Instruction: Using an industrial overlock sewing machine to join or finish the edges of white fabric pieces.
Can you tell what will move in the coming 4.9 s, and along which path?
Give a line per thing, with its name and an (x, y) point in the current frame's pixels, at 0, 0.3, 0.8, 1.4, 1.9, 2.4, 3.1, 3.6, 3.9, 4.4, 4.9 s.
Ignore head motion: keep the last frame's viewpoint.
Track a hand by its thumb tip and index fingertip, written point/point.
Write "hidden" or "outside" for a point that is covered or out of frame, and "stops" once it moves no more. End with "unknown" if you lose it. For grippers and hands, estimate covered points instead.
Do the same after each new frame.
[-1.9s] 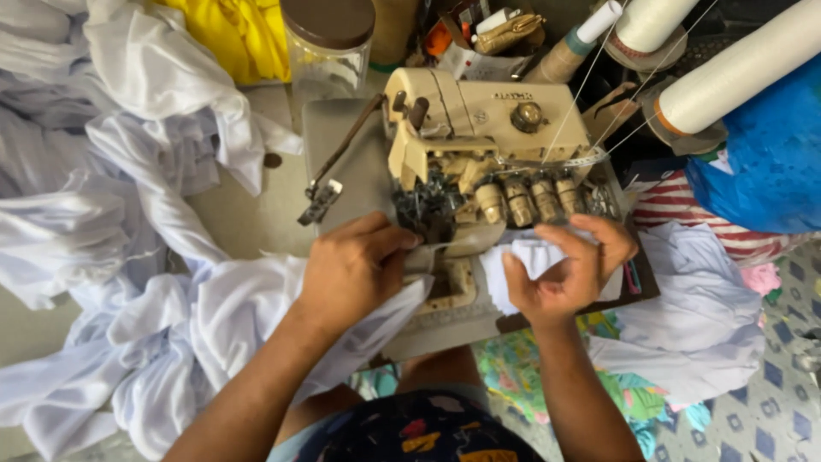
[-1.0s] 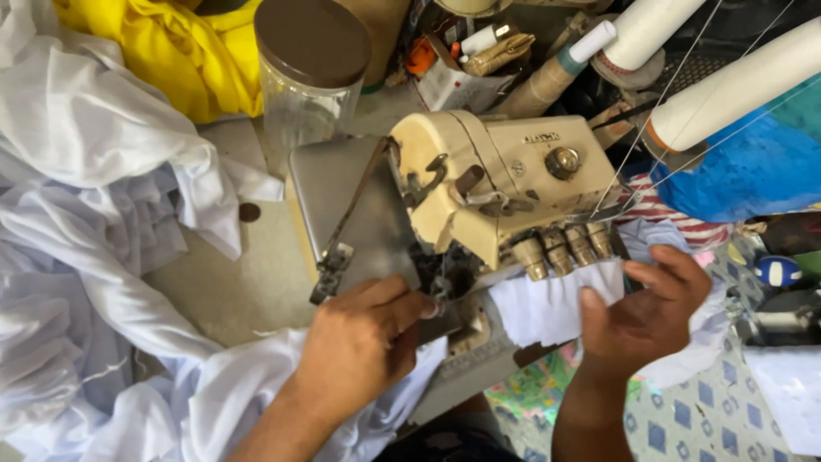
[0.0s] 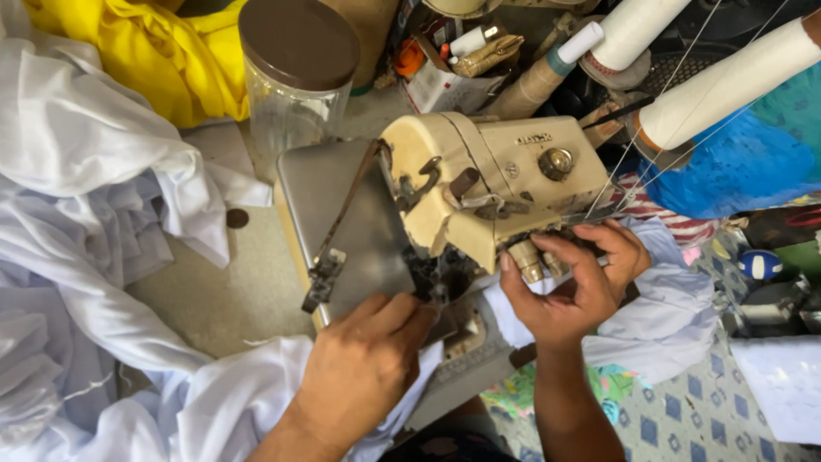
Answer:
white sewing thread: (443, 296) (441, 299) (443, 299) (446, 305) (451, 312) (451, 312) (452, 319) stops
left hand: (418, 335)/(432, 320) (423, 336)/(431, 329) (422, 341)/(434, 330) (423, 344)/(434, 331) (441, 373)/(443, 362) (442, 373)/(446, 358) (455, 394)/(441, 392) (456, 400)/(445, 395) (454, 405)/(447, 400) (460, 425)/(468, 414) (465, 424)/(454, 415)
right hand: (508, 247)/(536, 239) (510, 246)/(537, 240) (501, 264)/(549, 235) (502, 248)/(535, 246) (504, 248)/(534, 244) (499, 257)/(538, 241) (506, 251)/(537, 254) (497, 262)/(537, 241) (502, 249)/(536, 252) (504, 255)/(538, 241) (548, 295)/(574, 276)

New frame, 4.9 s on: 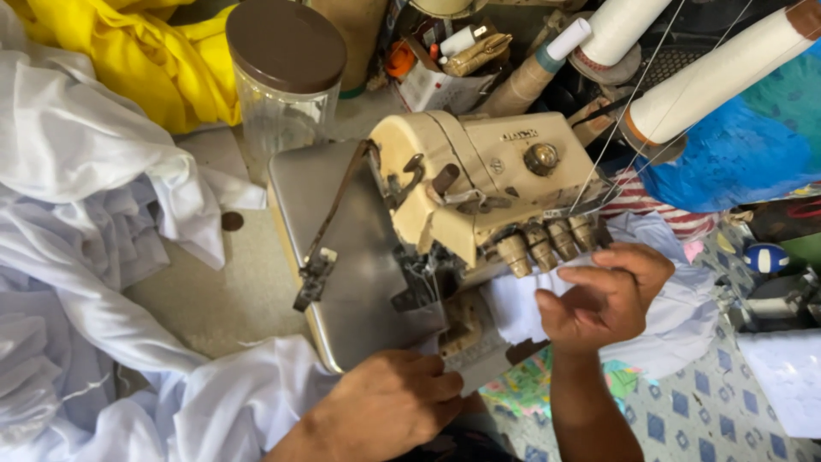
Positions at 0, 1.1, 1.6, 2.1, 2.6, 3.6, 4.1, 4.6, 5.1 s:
white sewing thread: (440, 316) (455, 358) (426, 316) (435, 325) (436, 306) (440, 298) (446, 308) (450, 315) (449, 320)
left hand: (460, 419)/(449, 411) (445, 366)/(451, 344) (411, 292)/(398, 261) (399, 311)/(422, 261) (411, 311)/(423, 269) (406, 342)/(445, 299) (431, 363)/(456, 332) (431, 373)/(461, 346) (435, 399)/(436, 394)
right hand: (536, 289)/(563, 269) (468, 385)/(480, 388) (456, 351)/(463, 346) (451, 359)/(454, 352) (539, 301)/(556, 282) (498, 254)/(526, 248) (501, 257)/(522, 246) (484, 255)/(528, 234) (491, 247)/(525, 250)

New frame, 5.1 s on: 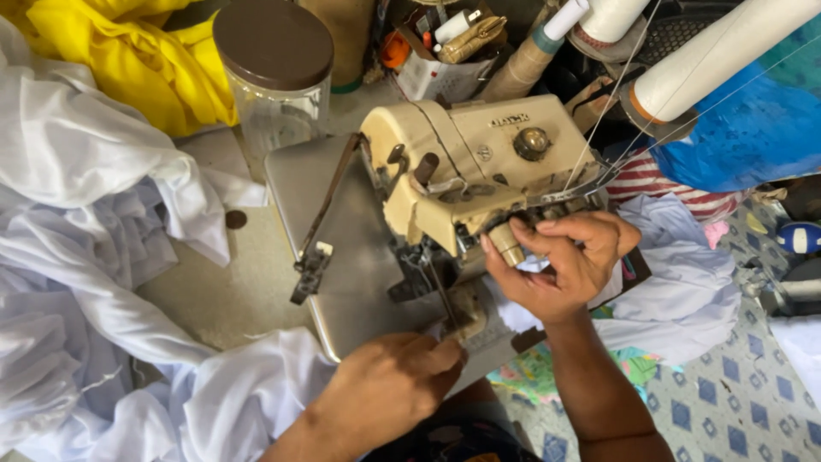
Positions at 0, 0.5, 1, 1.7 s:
white sewing thread: (448, 309) (445, 311) (444, 314) (449, 348)
left hand: (435, 387)/(436, 382) (444, 396)/(444, 393) (444, 393)/(446, 391) (435, 356)/(441, 345)
right hand: (484, 235)/(518, 237) (487, 236)/(514, 230) (501, 295)/(527, 275) (453, 361)/(450, 336)

